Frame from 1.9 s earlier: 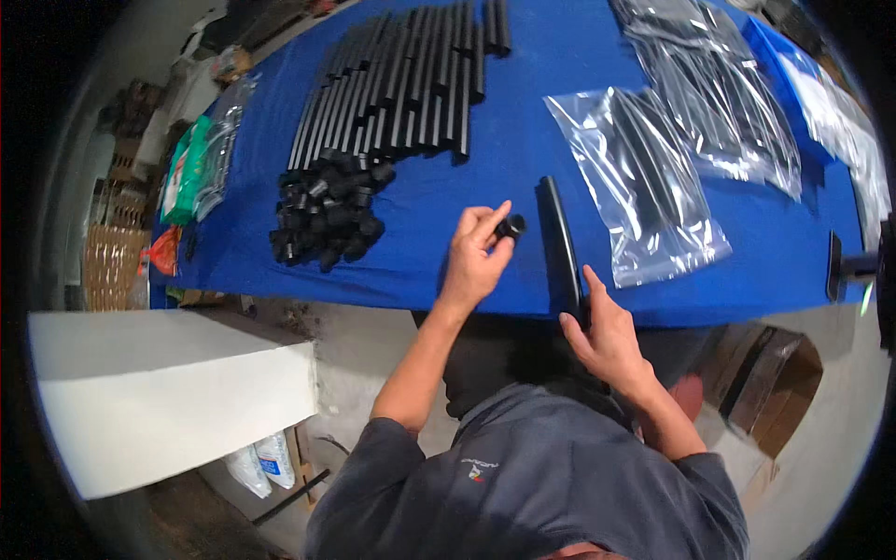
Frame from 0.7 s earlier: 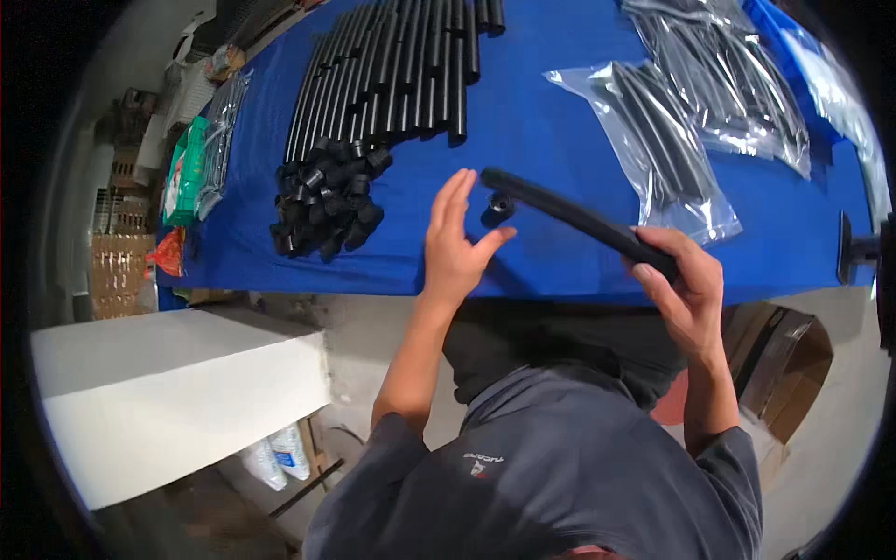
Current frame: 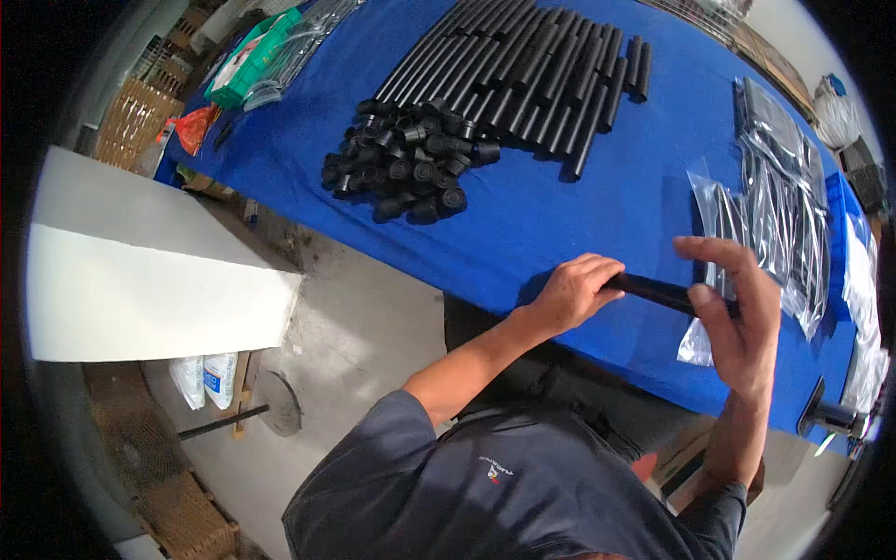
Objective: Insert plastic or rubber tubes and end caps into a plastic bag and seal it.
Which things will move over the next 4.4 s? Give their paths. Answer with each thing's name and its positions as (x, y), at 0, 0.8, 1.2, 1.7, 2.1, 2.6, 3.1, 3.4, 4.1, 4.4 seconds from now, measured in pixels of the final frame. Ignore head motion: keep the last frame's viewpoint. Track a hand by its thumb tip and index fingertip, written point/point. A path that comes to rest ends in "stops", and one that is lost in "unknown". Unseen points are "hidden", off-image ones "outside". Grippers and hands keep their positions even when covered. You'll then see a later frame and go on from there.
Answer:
black tube: (665, 294) (631, 286) (637, 286) (597, 272) (681, 318) (688, 421) (700, 359) (682, 346) (683, 277) (683, 267)
clear plastic bag of tubes: (715, 259) (715, 259) (715, 259) (715, 259) (715, 259) (720, 281) (710, 257) (703, 250) (695, 274) (694, 272)
left hand: (621, 295)/(620, 267) (606, 316)/(617, 276) (612, 316)/(627, 272) (604, 295)/(610, 272) (668, 391)/(674, 366) (687, 386)/(711, 384) (667, 343)/(703, 335) (667, 314)/(691, 291) (660, 359)/(674, 348) (662, 355)/(676, 345)
right hand: (698, 285)/(705, 249) (604, 287)/(615, 276) (628, 303)/(637, 297) (621, 306)/(690, 228) (660, 412)/(694, 385) (674, 484)/(661, 481) (696, 421)/(686, 424) (681, 418)/(673, 412) (661, 328)/(674, 330) (664, 327)/(679, 318)

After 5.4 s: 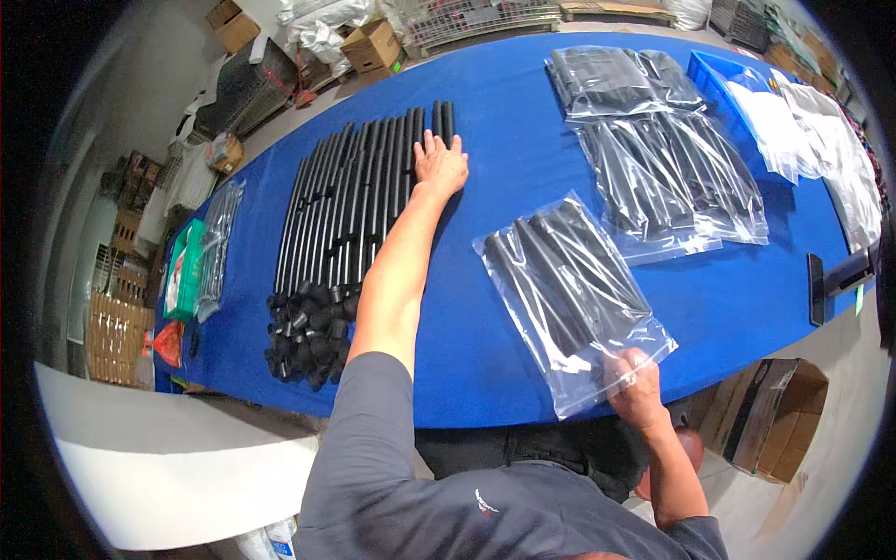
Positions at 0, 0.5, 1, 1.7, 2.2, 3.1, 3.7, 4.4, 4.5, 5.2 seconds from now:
black tube: (448, 126) (458, 120) (463, 137) (463, 205) (463, 303) (478, 370) (535, 418) (484, 445) (483, 440) (524, 395)
black tube: (437, 125) (446, 120) (451, 138) (451, 204) (443, 224) stops
black end cap: hidden hidden hidden hidden hidden (340, 346) (454, 372) (454, 372) (454, 372) (473, 367)
left hand: (464, 156)/(453, 135) (467, 151)/(464, 139) (483, 168)/(481, 157) (462, 259)/(462, 241) (462, 353)/(455, 313) (354, 353)/(353, 336) (463, 383)/(441, 355) (488, 455)/(470, 417) (467, 437)/(451, 401) (487, 369)/(468, 332)
right hand: (606, 372)/(604, 355) (601, 368)/(603, 353) (607, 362)/(606, 350) (610, 363)/(608, 351) (592, 435)/(590, 425) (499, 412)/(506, 372) (561, 458)/(563, 436) (507, 477)/(498, 453) (527, 475)/(519, 451) (582, 425)/(579, 394)

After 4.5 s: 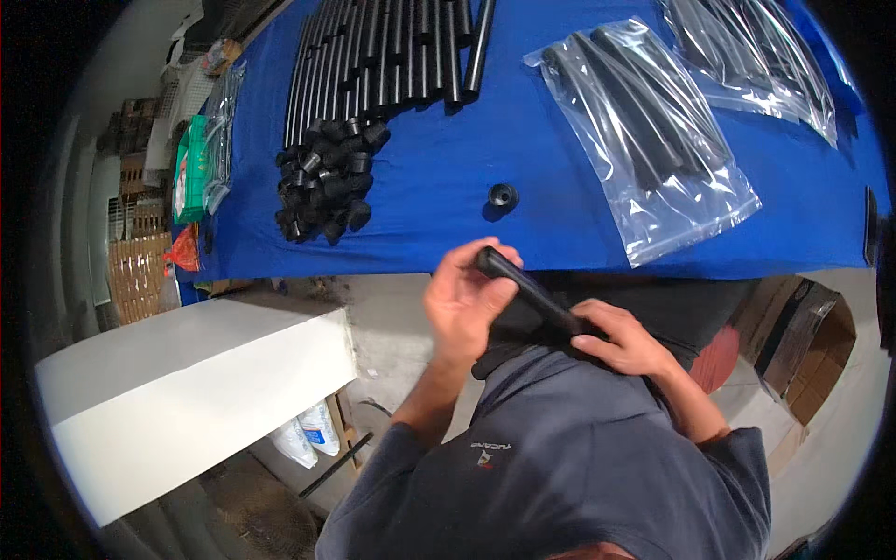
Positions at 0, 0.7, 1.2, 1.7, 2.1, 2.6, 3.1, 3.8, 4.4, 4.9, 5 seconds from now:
clear plastic bag of tubes: (645, 137) (645, 137) (645, 137) (645, 137) (645, 137) (645, 137) (645, 137) (645, 137) (639, 130) (641, 119) (641, 115)
black tube: (532, 293) (603, 225) (582, 213) (597, 211) (515, 198) (517, 206) (529, 201) (494, 219) (704, 327) (645, 162) (626, 133)
left hand: (515, 286)/(494, 240) (534, 207)/(511, 159) (547, 210)/(530, 174) (554, 219)/(539, 184) (547, 219)/(536, 187) (555, 235)/(539, 191) (565, 231)/(548, 182) (586, 259)/(575, 241) (633, 248)/(654, 223) (659, 248)/(683, 215) (664, 247)/(688, 212)
right hand: (577, 344)/(568, 313) (662, 278)/(663, 233) (627, 243)/(627, 209) (614, 226)/(620, 195) (437, 233)/(444, 192) (411, 260)/(427, 235) (436, 243)/(449, 217) (581, 283)/(590, 230) (684, 397)/(691, 379) (676, 245)/(677, 221) (653, 214)/(654, 194)

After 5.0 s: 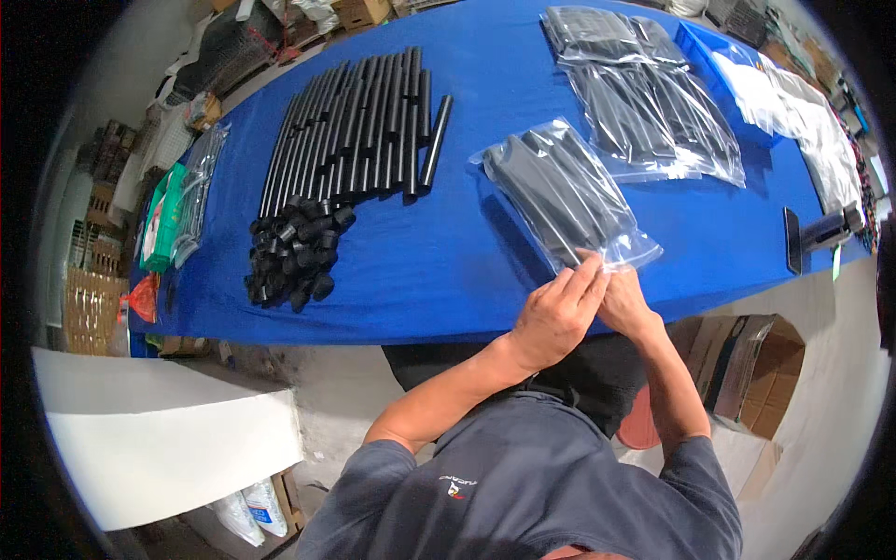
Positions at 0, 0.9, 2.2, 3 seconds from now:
clear plastic bag of tubes: (564, 199) (549, 203) (536, 217) (539, 232)
black tube: (552, 214) (511, 205) hidden hidden
left hand: (586, 299)/(603, 267) (539, 306)/(559, 281) (516, 219)/(498, 170) (469, 323)/(478, 305)
right hand: (577, 277)/(577, 262) (525, 270)/(524, 235) (586, 203)/(593, 170) (615, 323)/(614, 299)

